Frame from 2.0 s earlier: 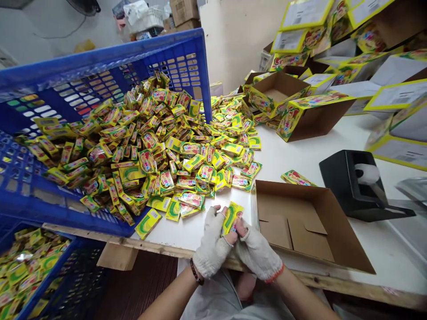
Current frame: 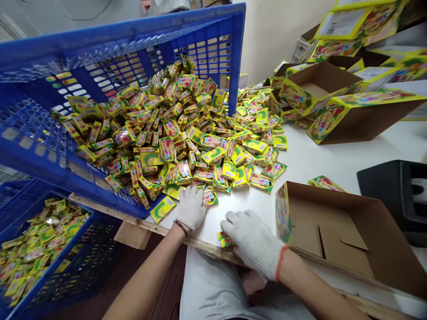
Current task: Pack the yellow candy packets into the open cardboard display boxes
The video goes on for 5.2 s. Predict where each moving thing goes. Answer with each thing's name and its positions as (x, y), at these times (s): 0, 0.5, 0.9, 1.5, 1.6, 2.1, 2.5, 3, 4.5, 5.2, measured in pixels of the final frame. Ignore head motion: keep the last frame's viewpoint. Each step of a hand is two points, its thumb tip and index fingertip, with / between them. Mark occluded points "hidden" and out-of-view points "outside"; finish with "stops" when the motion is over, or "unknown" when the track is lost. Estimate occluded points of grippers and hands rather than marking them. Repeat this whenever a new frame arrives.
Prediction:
stack of yellow candy packets: (227, 238) (227, 226) (223, 227) (223, 225) (223, 225) (232, 233) (333, 227) (318, 252) stops
stack of yellow candy packets: hidden hidden hidden hidden hidden hidden hidden hidden (242, 197) (240, 206)
left hand: (205, 202)/(203, 194) (220, 204)/(225, 202) (223, 180)/(214, 168) (219, 194)/(216, 188) (211, 194)/(210, 189) (222, 206)/(225, 201) (227, 198)/(241, 194) (299, 244)/(283, 221) (202, 206)/(198, 198) (224, 203)/(228, 202)
right hand: (238, 240)/(229, 233) (240, 238)/(233, 205) (242, 235)/(229, 214) (236, 193)/(232, 184) (240, 198)/(236, 187) (232, 250)/(231, 212) (329, 238)/(310, 210) (310, 247)/(302, 237) (248, 202)/(247, 195) (241, 210)/(245, 201)

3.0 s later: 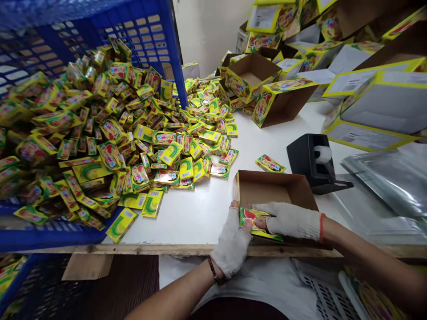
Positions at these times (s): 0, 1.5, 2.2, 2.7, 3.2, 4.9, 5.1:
stack of yellow candy packets: hidden (200, 190) (198, 199) (194, 228) (191, 219) (178, 222) (184, 220)
left hand: (247, 220)/(236, 203) (161, 210)/(158, 202) (184, 200)/(189, 198) (187, 212)/(192, 208) (160, 196)/(156, 189) (168, 196)/(177, 201) (160, 196)/(174, 193)
right hand: (254, 220)/(251, 212) (204, 194)/(204, 187) (198, 204)/(204, 193) (200, 233)/(193, 219) (186, 221)/(192, 211) (176, 238)/(175, 202) (190, 227)/(177, 200)

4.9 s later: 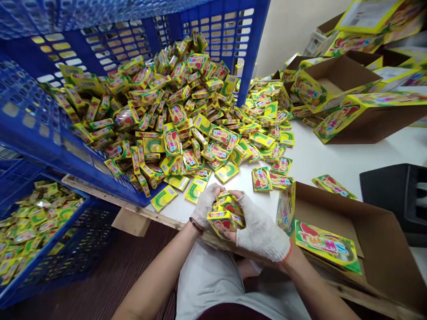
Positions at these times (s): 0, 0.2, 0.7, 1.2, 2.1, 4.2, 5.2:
stack of yellow candy packets: (225, 213) (229, 213) (237, 219) (352, 209) (319, 217) (325, 222) (325, 222)
left hand: (221, 185)/(223, 193) (211, 183)/(220, 184) (230, 195)/(230, 190) (275, 217)/(274, 200) (271, 183)/(259, 168) (295, 172)/(283, 164) (301, 156)/(301, 156)
right hand: (223, 227)/(228, 193) (234, 223)/(224, 192) (229, 232)/(240, 195) (334, 221)/(317, 189) (309, 212)/(297, 202) unknown

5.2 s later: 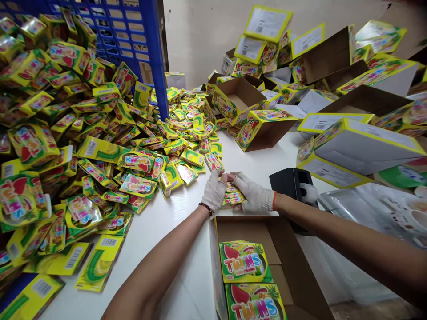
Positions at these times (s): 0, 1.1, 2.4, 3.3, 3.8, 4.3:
open cardboard display box: (264, 271) (264, 271) (264, 271) (264, 271) (264, 271) (246, 277)
stack of yellow candy packets: (256, 304) (256, 304) (256, 304) (256, 304) (256, 304) outside
stack of yellow candy packets: (244, 261) (244, 261) (244, 261) (244, 261) (244, 261) (220, 264)
stack of yellow candy packets: (232, 193) (262, 257) (242, 243) (231, 238) (235, 237) (218, 232)
left hand: (226, 175)/(226, 173) outside/(266, 296) (221, 245)/(210, 217) (235, 261)/(211, 217) (222, 235)/(210, 214) (203, 234)/(194, 211)
right hand: (234, 208)/(225, 175) (275, 270)/(241, 231) unknown

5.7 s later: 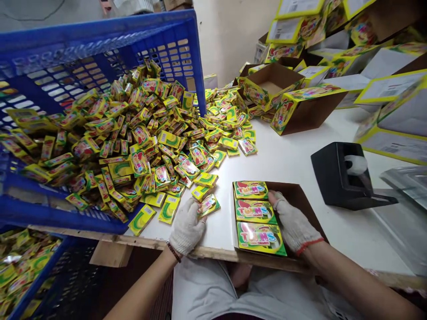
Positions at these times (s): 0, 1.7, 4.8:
small bunch of yellow candy packets: (207, 205) (288, 242) (291, 241)
left hand: (202, 216)/(204, 208) (221, 215)/(223, 206) (221, 197)/(226, 184)
right hand: (266, 189)/(261, 187) (289, 247)/(277, 239) (275, 215)/(256, 199)

